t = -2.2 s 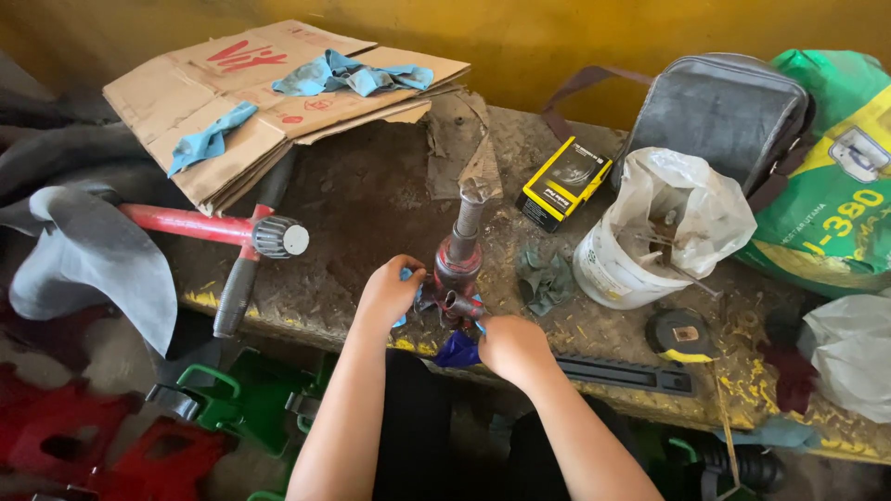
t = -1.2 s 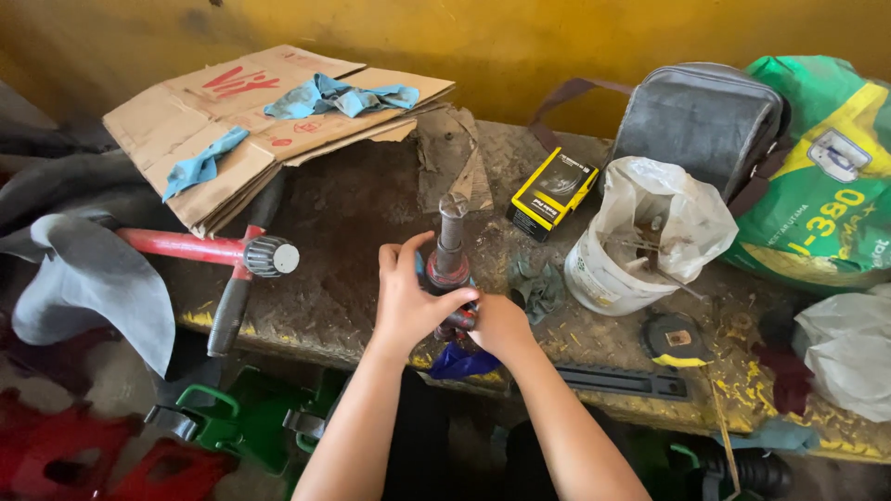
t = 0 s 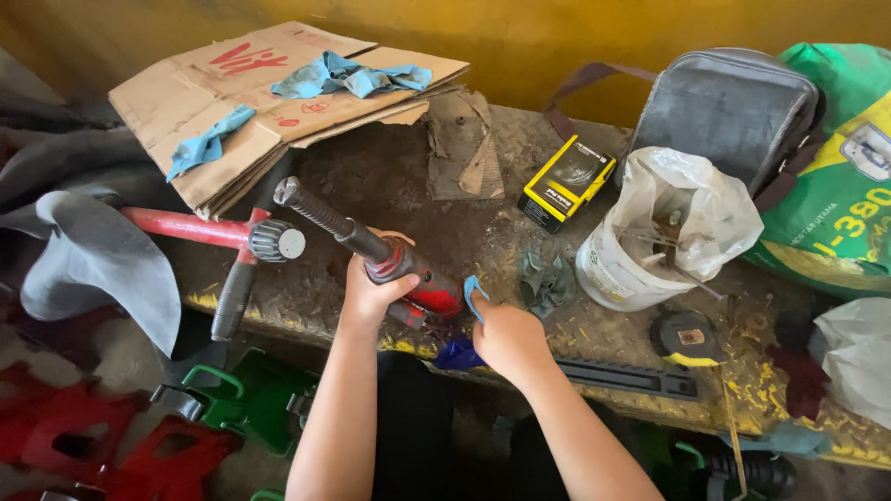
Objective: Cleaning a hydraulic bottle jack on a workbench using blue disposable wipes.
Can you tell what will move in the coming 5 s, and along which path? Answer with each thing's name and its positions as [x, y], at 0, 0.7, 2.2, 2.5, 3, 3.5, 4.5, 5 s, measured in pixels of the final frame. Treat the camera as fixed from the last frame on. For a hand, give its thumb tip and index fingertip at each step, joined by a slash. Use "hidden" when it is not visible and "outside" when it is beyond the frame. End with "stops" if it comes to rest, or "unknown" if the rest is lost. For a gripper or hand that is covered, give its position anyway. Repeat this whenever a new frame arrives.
blue wipe with grease stain: [472, 294] [478, 298] [439, 327] [447, 326] [440, 326] [472, 318] [461, 329] [482, 317]
left hand: [417, 280]/[402, 242] [417, 285]/[405, 247] [399, 280]/[396, 245] stops
right hand: [483, 325]/[473, 291] [485, 333]/[480, 294] [458, 345]/[439, 323] [465, 346]/[444, 326] [458, 349]/[440, 323] [491, 337]/[472, 314] [482, 345]/[458, 326] [502, 330]/[479, 311]

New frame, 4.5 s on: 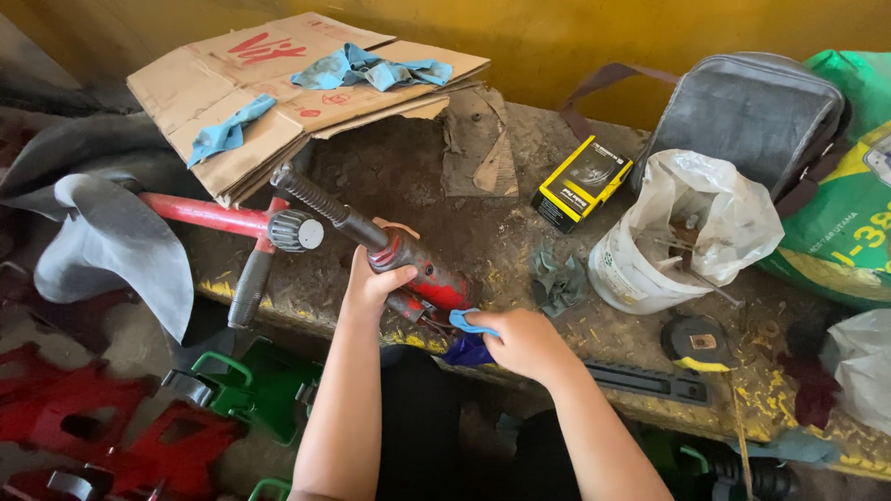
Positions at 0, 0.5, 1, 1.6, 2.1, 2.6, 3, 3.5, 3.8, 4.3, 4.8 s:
red hydraulic bottle jack: [388, 252] [389, 253] [388, 250] [416, 261] [420, 249] [443, 237] [456, 235] [454, 238] [454, 238] [452, 234] [453, 249]
blue wipe with grease stain: [468, 321] [489, 310] [482, 290] [502, 303] [512, 287] [499, 285] [506, 279] [522, 270] [487, 298] [475, 286] [494, 266]
left hand: [413, 274]/[408, 234] [411, 274]/[408, 235] [412, 272]/[408, 234] [442, 286]/[432, 247] [457, 259]/[422, 234] [477, 241]/[431, 230] [451, 244]/[425, 207] [306, 249]/[409, 200] [404, 246]/[428, 203] [440, 252]/[439, 214] [461, 280]/[441, 218]
right hand: [489, 338]/[465, 319] [509, 323]/[486, 304] [496, 319]/[481, 290] [511, 311]/[499, 306] [524, 292]/[520, 293] [493, 297]/[487, 290] [502, 291]/[497, 277] [522, 283]/[516, 262] [472, 314]/[466, 309] [447, 295]/[471, 282] [480, 275]/[486, 241]

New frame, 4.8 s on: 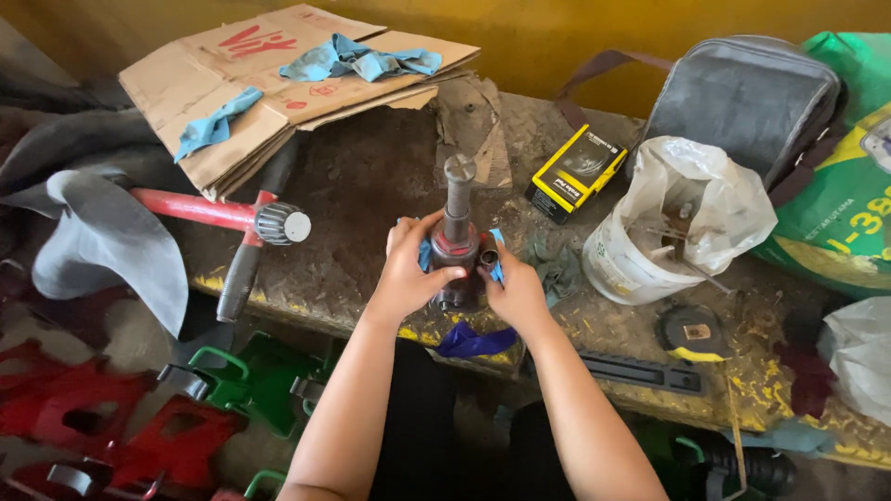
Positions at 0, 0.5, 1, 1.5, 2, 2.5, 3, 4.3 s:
red hydraulic bottle jack: [455, 246] [462, 250] [460, 253] [458, 254] [455, 254] [455, 253] [462, 254] [399, 253]
blue wipe with grease stain: [497, 263] [500, 284] [495, 262] [481, 287] [484, 271] [480, 293] [480, 299] [487, 260]
left hand: [463, 277]/[442, 215] [458, 278]/[450, 225] [472, 283]/[441, 230] [460, 289]/[448, 231] [468, 283]/[442, 233] [471, 284]/[444, 229] [482, 273]/[447, 233] [430, 271]/[401, 243]
right hand: [482, 272]/[488, 237] [483, 294]/[500, 280] [488, 278]/[490, 262] [475, 306]/[477, 284] [490, 293]/[480, 269] [483, 325]/[480, 293] [473, 330]/[481, 304] [497, 281]/[486, 255]

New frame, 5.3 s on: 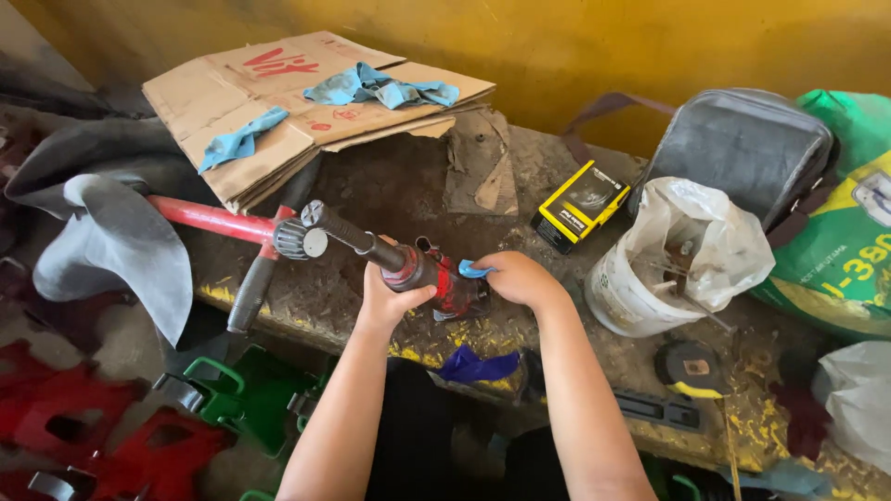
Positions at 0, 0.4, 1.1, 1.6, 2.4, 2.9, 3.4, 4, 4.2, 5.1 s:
blue wipe with grease stain: [472, 269] [482, 267] [483, 255] [477, 261] [494, 287] [502, 309] [490, 329] [497, 318] [491, 318] [476, 326]
right hand: [492, 277]/[473, 269] [503, 281]/[482, 266] [504, 270]/[484, 257] [498, 274]/[476, 263] [505, 308]/[490, 287] [514, 338]/[496, 310] [507, 357]/[486, 330] [499, 350]/[497, 315] [494, 358]/[496, 318] [488, 361]/[483, 325]

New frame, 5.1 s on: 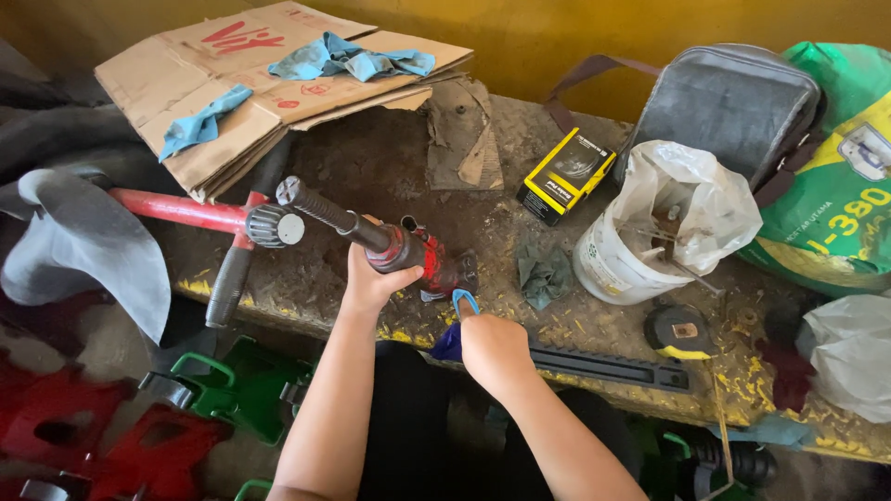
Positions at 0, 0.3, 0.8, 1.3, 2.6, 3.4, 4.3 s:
red hydraulic bottle jack: [391, 248] [386, 248] [389, 248] [388, 251] [386, 246] [387, 248] [438, 251]
blue wipe with grease stain: [464, 301] [478, 299] [459, 304] [471, 300] [484, 295] [477, 299] [535, 268]
left hand: [419, 272]/[389, 235] [415, 270]/[385, 233] [417, 271]/[386, 231] [416, 271]/[386, 234] [417, 271]/[386, 236] [417, 273]/[386, 233] [458, 275]/[428, 238]
right hand: [477, 334]/[471, 300] [490, 333]/[484, 298] [479, 336]/[456, 302] [488, 334]/[469, 298] [497, 326]/[482, 295] [497, 326]/[473, 299] [547, 260]/[549, 277]

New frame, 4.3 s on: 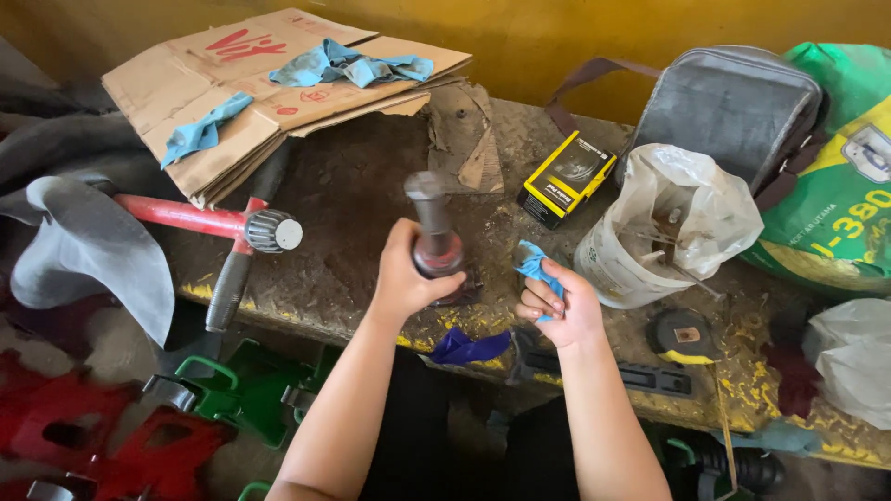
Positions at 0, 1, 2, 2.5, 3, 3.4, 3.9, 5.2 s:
blue wipe with grease stain: [537, 270] [519, 273] [507, 307] [483, 326] [483, 332] [482, 350] [491, 338] [542, 254]
blue wipe: hidden [393, 255] [441, 307] [411, 337] [403, 360] [402, 358] [430, 331] [403, 300]
left hand: [460, 276]/[430, 239] [371, 228]/[395, 225] [470, 296]/[471, 280] [452, 296]/[452, 286] [455, 332]/[451, 316] [450, 345]/[448, 326] [466, 350]/[457, 325] [433, 263]/[433, 251]
right hand: [549, 262]/[551, 279] [527, 261]/[512, 250] [499, 301]/[492, 290] [519, 305]/[513, 297] [513, 325]/[498, 317] [499, 344]/[483, 338] [523, 337]/[505, 325] [540, 241]/[540, 247]

